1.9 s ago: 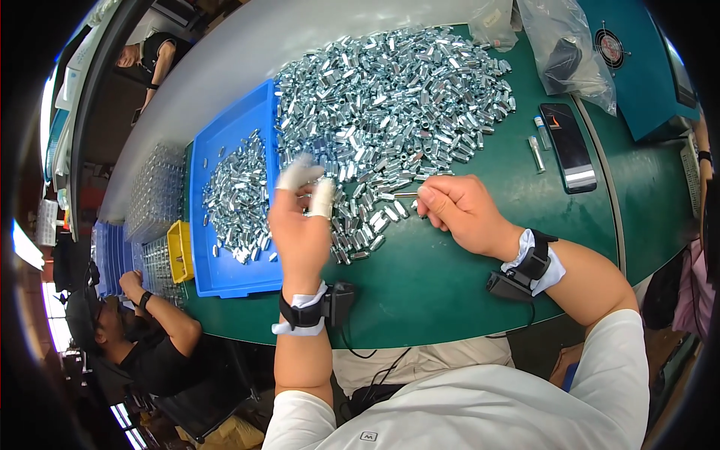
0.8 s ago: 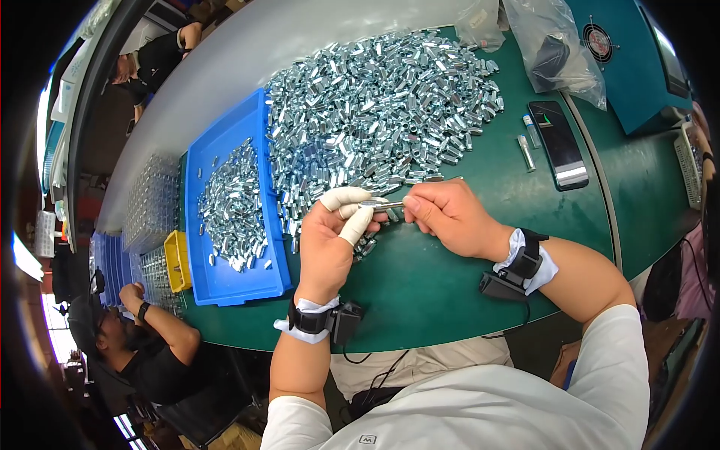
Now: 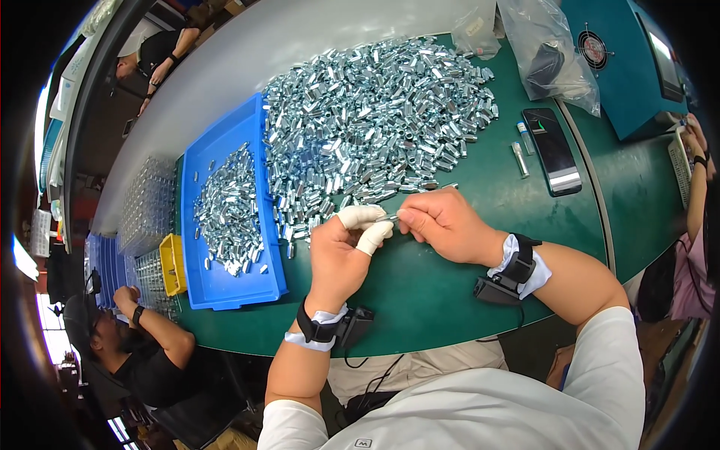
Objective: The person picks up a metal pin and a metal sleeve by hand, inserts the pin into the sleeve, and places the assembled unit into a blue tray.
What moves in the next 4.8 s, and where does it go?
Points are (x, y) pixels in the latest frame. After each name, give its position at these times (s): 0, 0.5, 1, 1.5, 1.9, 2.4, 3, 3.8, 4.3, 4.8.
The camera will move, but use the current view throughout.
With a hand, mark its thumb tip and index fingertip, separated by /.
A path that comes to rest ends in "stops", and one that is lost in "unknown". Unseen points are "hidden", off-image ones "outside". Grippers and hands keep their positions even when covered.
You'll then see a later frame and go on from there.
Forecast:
thin metal pin: (395, 217) (397, 205) (399, 209) (398, 213) (401, 219) (397, 205) (398, 193) (395, 210) (396, 216) (394, 210)
small metal sleeve: hidden hidden (340, 198) (381, 218) (390, 220) hidden hidden hidden hidden hidden
small metal sleeve: hidden hidden hidden hidden hidden hidden (372, 201) (375, 214) (385, 217) hidden
left hand: (386, 226)/(383, 213) (318, 195)/(311, 176) (342, 208)/(338, 193) (376, 222)/(378, 208) (390, 226)/(393, 216) (275, 201)/(262, 184) (377, 227)/(376, 208) (372, 216)/(368, 210) (377, 221)/(376, 213) (357, 226)/(355, 213)
right hand: (404, 213)/(409, 231) (411, 200)/(414, 223) (411, 207)/(414, 227) (408, 209)/(412, 227) (407, 216)/(411, 231) (412, 201)/(410, 222) (413, 191)/(414, 215) (406, 206)/(410, 225) (405, 211)/(410, 228) (407, 205)/(414, 226)

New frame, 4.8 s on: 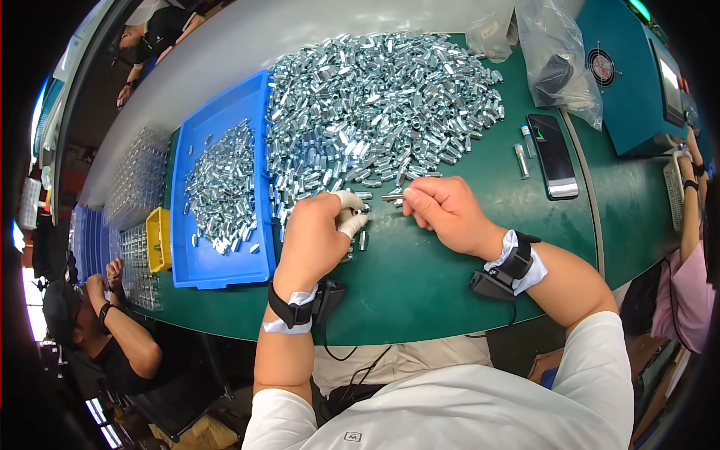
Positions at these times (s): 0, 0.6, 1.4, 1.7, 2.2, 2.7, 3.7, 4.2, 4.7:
left hand: (354, 211)/(353, 198) (378, 213)/(378, 199) (354, 196)/(350, 179) (361, 206)/(359, 192) (367, 208)/(366, 197) (374, 215)/(373, 205) (365, 211)/(369, 196) (369, 204)/(369, 190) (383, 212)/(381, 205)

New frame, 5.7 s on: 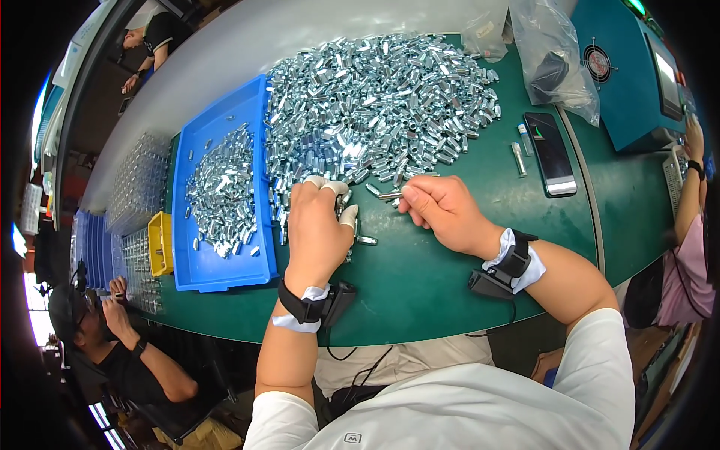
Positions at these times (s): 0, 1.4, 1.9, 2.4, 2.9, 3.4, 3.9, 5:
small metal sleeve: hidden hidden hidden (371, 199) (379, 196) (380, 196) (380, 199) (385, 205)
left hand: (349, 208)/(343, 193) (283, 176)/(271, 167) (354, 206)/(355, 189) (363, 203)/(363, 190) (368, 199)/(365, 191) (371, 197)/(370, 187) (367, 200)/(368, 192) (378, 205)/(378, 199)

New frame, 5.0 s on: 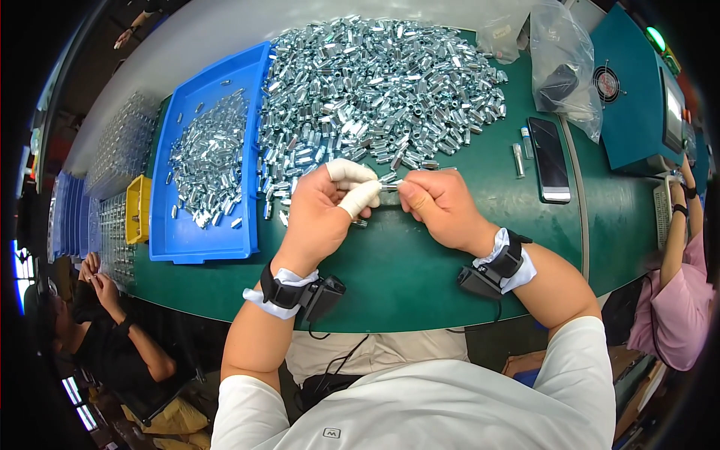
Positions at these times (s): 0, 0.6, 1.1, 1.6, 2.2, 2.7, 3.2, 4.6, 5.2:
small metal sleeve: hidden hidden (365, 181) (375, 185) (381, 189) (379, 188) (381, 190) hidden hidden
left hand: (374, 185)/(374, 180) (349, 200)/(348, 186) (365, 193)/(366, 172) (364, 191)/(367, 177) (373, 192)/(377, 182) (372, 190)/(379, 186) (371, 187)/(378, 184) (326, 167)/(317, 148) (353, 195)/(352, 180)

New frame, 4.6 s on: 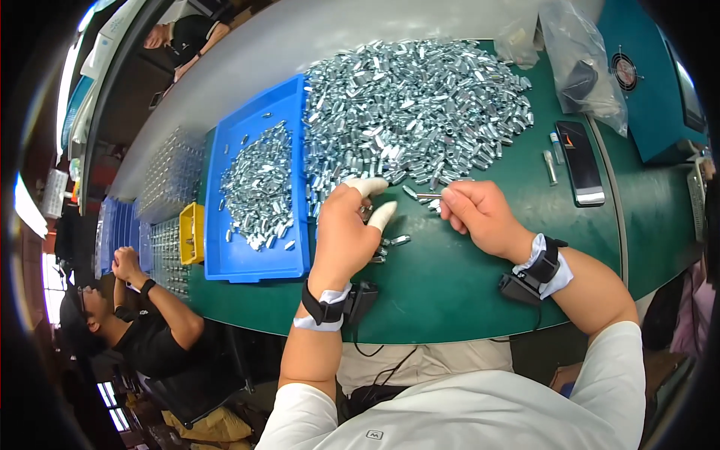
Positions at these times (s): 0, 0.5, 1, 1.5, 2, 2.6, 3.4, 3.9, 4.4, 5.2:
thin metal pin: (432, 196) (432, 205) (429, 212) (435, 222) (432, 210) (432, 203) (427, 208) (427, 208) (422, 209) (429, 202)
small metal sleeve: hidden (396, 204) (410, 213) (426, 220) (415, 210) hidden hidden hidden hidden hidden
left hand: (372, 193)/(362, 177) (399, 218)/(397, 204) (411, 213)/(411, 203) (421, 219)/(426, 219) (400, 209)/(403, 196) (376, 222)/(371, 208) (394, 213)/(400, 197) (403, 221)/(401, 208) (405, 216)/(400, 205) (307, 177)/(303, 166)
right hand: (446, 192)/(448, 219) (444, 200)/(449, 225) (442, 209)/(447, 228) (441, 220)/(447, 234) (443, 205)/(447, 229) (446, 198)/(449, 224) (441, 204)/(445, 227) (441, 205)/(446, 227) (437, 209)/(441, 224) (444, 201)/(443, 219)

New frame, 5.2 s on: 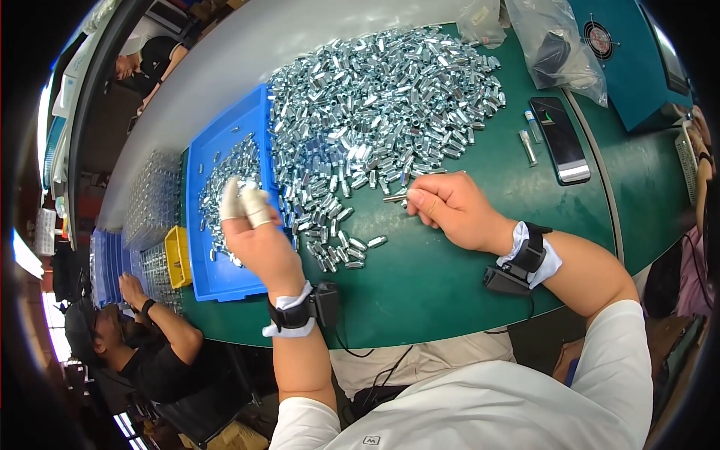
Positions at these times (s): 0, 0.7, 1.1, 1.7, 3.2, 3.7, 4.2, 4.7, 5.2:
small metal sleeve: hidden (375, 210) (381, 213) (361, 202) hidden hidden hidden hidden hidden
small metal sleeve: hidden hidden hidden hidden (375, 212) (382, 213) (381, 207) (393, 213) hidden
left hand: (270, 190)/(266, 179) (371, 220)/(369, 206) (379, 215)/(378, 207) (345, 204)/(347, 189) (370, 218)/(378, 203) (369, 216)/(376, 206) (370, 210)/(376, 201) (382, 214)/(390, 206) (305, 194)/(298, 186)

